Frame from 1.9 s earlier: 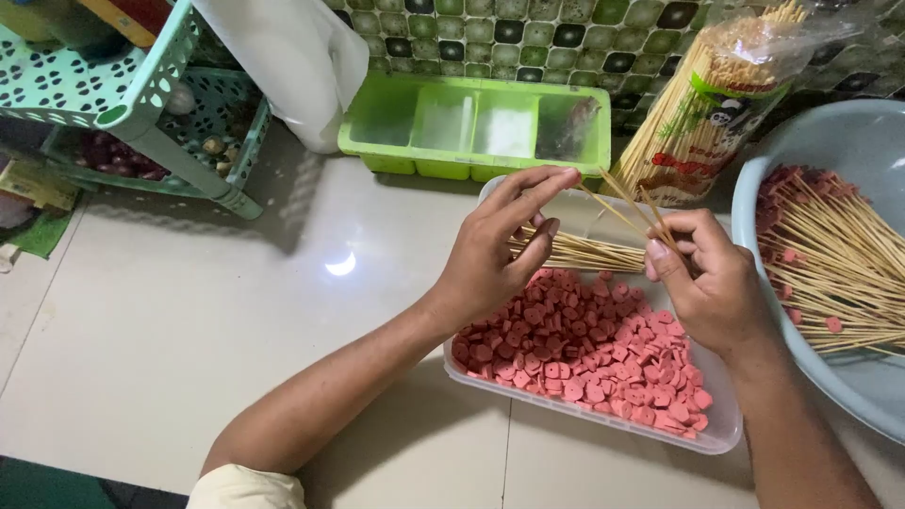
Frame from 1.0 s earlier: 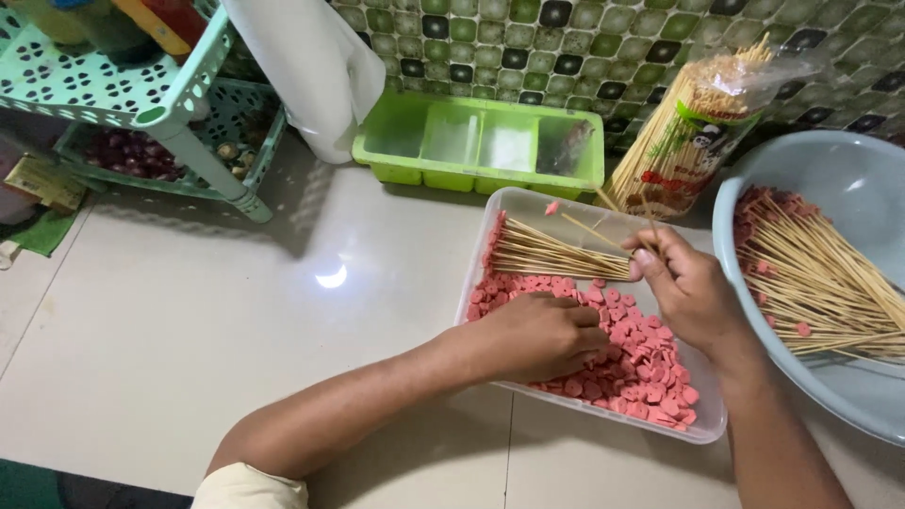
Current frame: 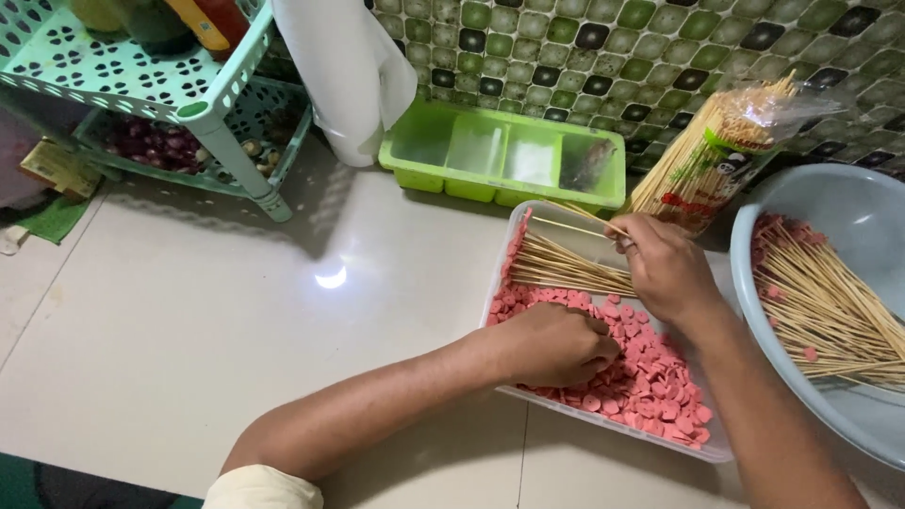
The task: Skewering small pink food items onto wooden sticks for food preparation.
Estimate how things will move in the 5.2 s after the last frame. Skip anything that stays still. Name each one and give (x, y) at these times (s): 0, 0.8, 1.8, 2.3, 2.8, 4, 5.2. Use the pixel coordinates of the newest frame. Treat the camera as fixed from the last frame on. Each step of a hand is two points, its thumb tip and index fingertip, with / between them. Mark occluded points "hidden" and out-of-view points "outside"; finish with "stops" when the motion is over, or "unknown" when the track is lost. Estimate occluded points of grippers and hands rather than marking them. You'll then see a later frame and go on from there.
wooden skewer: hidden hidden hidden hidden hidden (609, 271) (607, 251)
small bunch of wooden skewers: (600, 222) (595, 228) (623, 205) (626, 276) (627, 279) (636, 275) (639, 262)
left hand: (599, 365)/(599, 362) (599, 367)/(600, 358) (588, 332)/(605, 320) (569, 330)/(594, 323) (570, 349)/(578, 330) (588, 296)/(611, 284) (571, 217)/(577, 194)
right hand: (630, 242)/(610, 237) (627, 239)/(609, 229) (649, 238)/(625, 219) (642, 298)/(617, 279) (642, 294)/(614, 281) (642, 294)/(627, 276) (651, 287)/(634, 273)

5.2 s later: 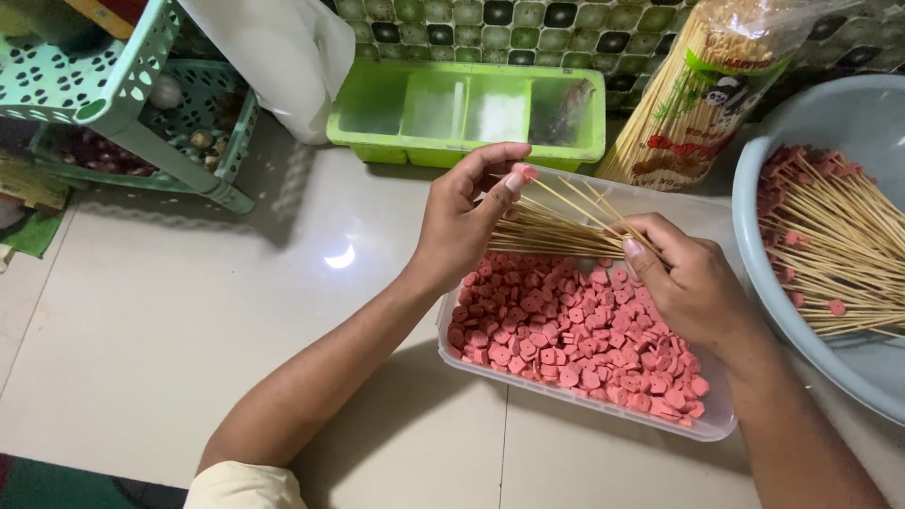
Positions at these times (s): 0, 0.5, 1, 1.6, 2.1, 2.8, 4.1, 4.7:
wooden skewer: (580, 211) (582, 213) (586, 191) (598, 203) (598, 206) (578, 221) (541, 181) (528, 197)
small bunch of wooden skewers: (617, 219) (619, 220) (626, 216) (632, 214) (630, 215) (609, 230) (572, 179) (549, 194)
pink food slice: (525, 173) (530, 175) (539, 169) (548, 163) (548, 166) (526, 190) (493, 169) (484, 189)
left hand: (520, 178)/(528, 150) (525, 183)/(533, 158) (534, 200)/(543, 157) (537, 212)/(546, 156) (536, 206)/(554, 158) (528, 236)/(542, 190) (637, 440)/(660, 404) (633, 435)/(658, 403)
right hand: (629, 247)/(613, 232) (629, 246)/(614, 229) (633, 240)/(622, 229) (637, 238)/(623, 228) (644, 242)/(620, 233) (633, 267)/(606, 260) (599, 203)/(584, 192) (596, 211)/(562, 191)

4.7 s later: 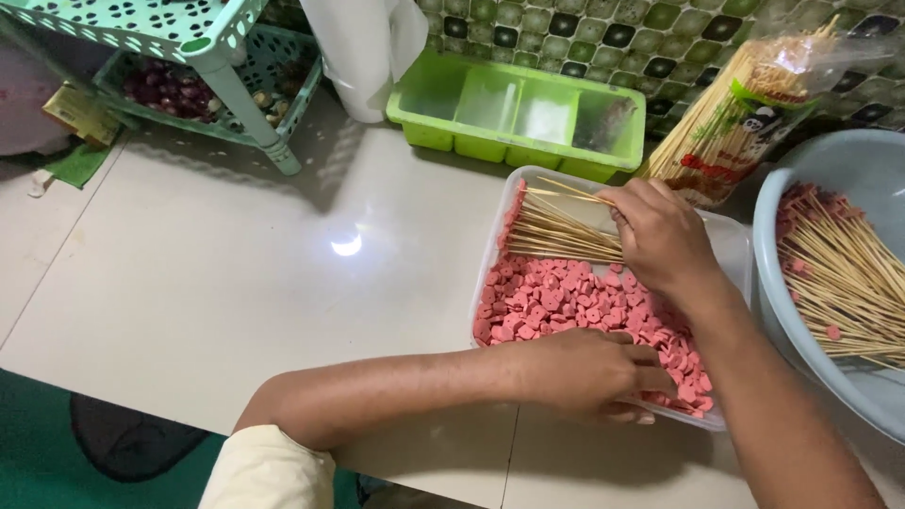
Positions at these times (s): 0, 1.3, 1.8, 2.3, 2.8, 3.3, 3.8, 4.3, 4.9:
small bunch of wooden skewers: (585, 195) (601, 222) (588, 220) (654, 168) (608, 253) (605, 251) stops
left hand: (646, 420)/(670, 395) (646, 420)/(667, 392) (657, 421)/(666, 395) (629, 316)/(654, 305) (582, 301)/(606, 302) (581, 307)/(614, 300) (574, 314)/(587, 309) (575, 318)/(589, 315) (578, 325)/(580, 317)
right hand: (627, 216)/(598, 194) (606, 214)/(597, 202) (604, 222)/(584, 213) (672, 223)/(658, 189) (625, 257)/(605, 250) (625, 256)/(605, 242) (621, 264)/(601, 253) stops

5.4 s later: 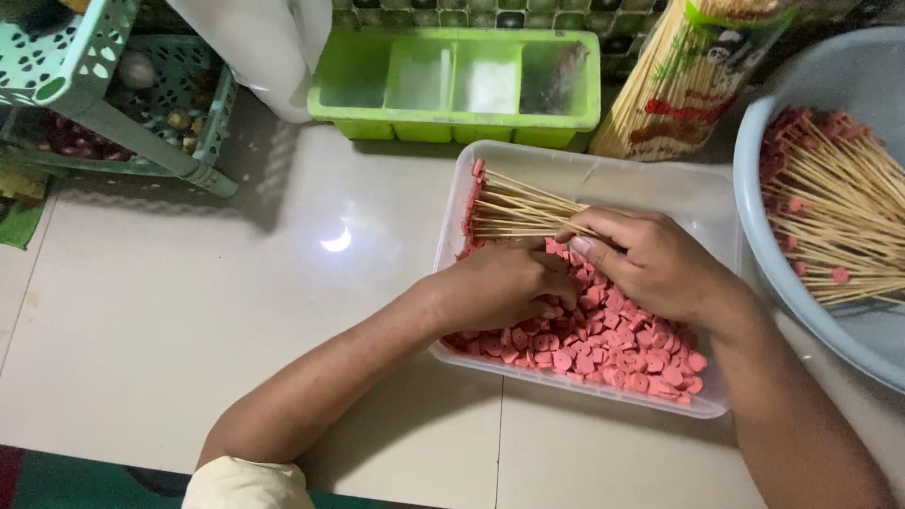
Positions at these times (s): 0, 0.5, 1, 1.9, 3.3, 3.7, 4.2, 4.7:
wooden skewer: hidden (589, 143) (556, 176) (555, 171) (565, 175) (566, 174) (536, 202) (506, 208)
small bunch of wooden skewers: (568, 223) (610, 156) (576, 176) (578, 169) (577, 168) (599, 166) (559, 193) (531, 213)
pink food slice: hidden (568, 206) (503, 142) (505, 136) (519, 142) (522, 142) (490, 187) (450, 192)
left hand: (546, 305)/(573, 308) (571, 212)/(581, 179) (486, 138)/(505, 119) (491, 142)/(513, 121) (511, 147)/(525, 118) (487, 147)/(507, 123) (593, 336)/(592, 319) (563, 336)/(567, 323)
right hand: (579, 245)/(561, 233) (616, 202)/(583, 182) (602, 215)/(584, 194) (603, 216)/(582, 193) (604, 209)/(581, 189) (611, 200)/(583, 191) (583, 214)/(561, 206) (556, 221)/(531, 211)

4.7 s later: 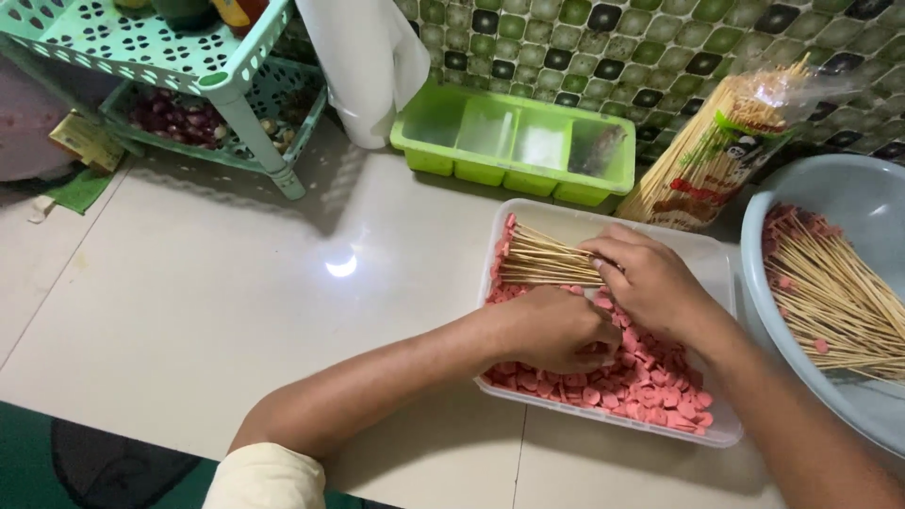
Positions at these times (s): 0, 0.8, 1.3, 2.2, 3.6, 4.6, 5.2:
small bunch of wooden skewers: (577, 252) (576, 248) (571, 246) (601, 225) (609, 248) (632, 219) (620, 222)
left hand: (597, 361)/(598, 352) (594, 357)/(586, 350) (590, 357)/(582, 350) (599, 345)/(597, 335) (571, 331)/(577, 323) (614, 308)/(619, 310) (573, 188)/(577, 175)
right hand: (598, 261)/(577, 251) (589, 252)/(573, 240) (586, 254)/(571, 245) (618, 240)/(599, 227) (632, 270)/(607, 271) (654, 248)/(628, 240) (667, 255)/(642, 238)

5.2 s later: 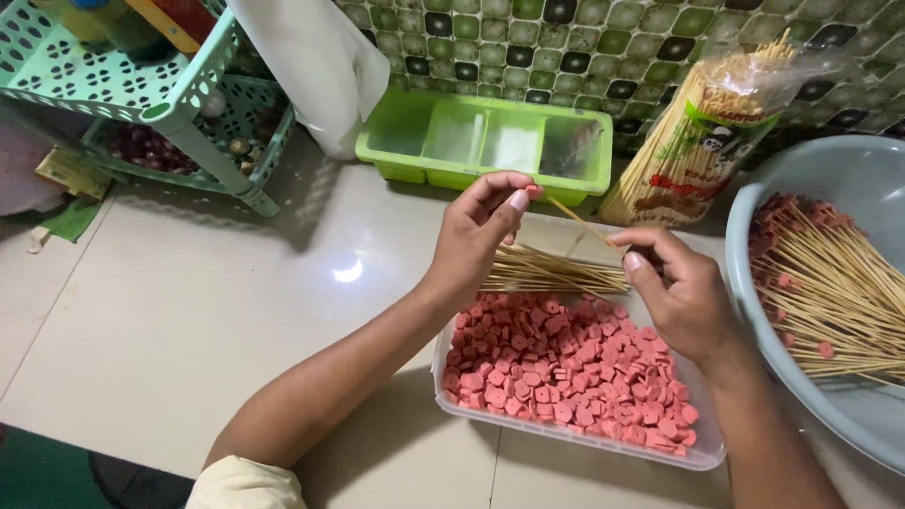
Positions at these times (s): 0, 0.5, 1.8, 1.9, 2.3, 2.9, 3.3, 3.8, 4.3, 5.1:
small bunch of wooden skewers: (587, 226) (583, 229) (591, 237) (590, 236) (604, 238) (541, 255) (526, 251) (524, 251) (523, 252) (519, 246)
pink food slice: (533, 191) (539, 196) (551, 210) (550, 209) (564, 209) (479, 232) (481, 230) stops
left hand: (524, 195)/(532, 181) (532, 206)/(538, 183) (548, 224)/(555, 201) (549, 222)/(555, 202) (581, 290)/(594, 281) (609, 413)/(595, 396) (604, 413)/(595, 396) (594, 402)/(584, 393) (590, 398)/(587, 390) (586, 397)/(588, 390)
right hand: (637, 260)/(611, 242) (623, 261)/(607, 243) (626, 261)/(610, 245) (625, 259)/(609, 246) (620, 262)/(619, 249) (580, 268)/(572, 255) (557, 268)/(552, 255) (547, 269)/(544, 260) (549, 267)/(545, 254) (542, 272)/(544, 263)

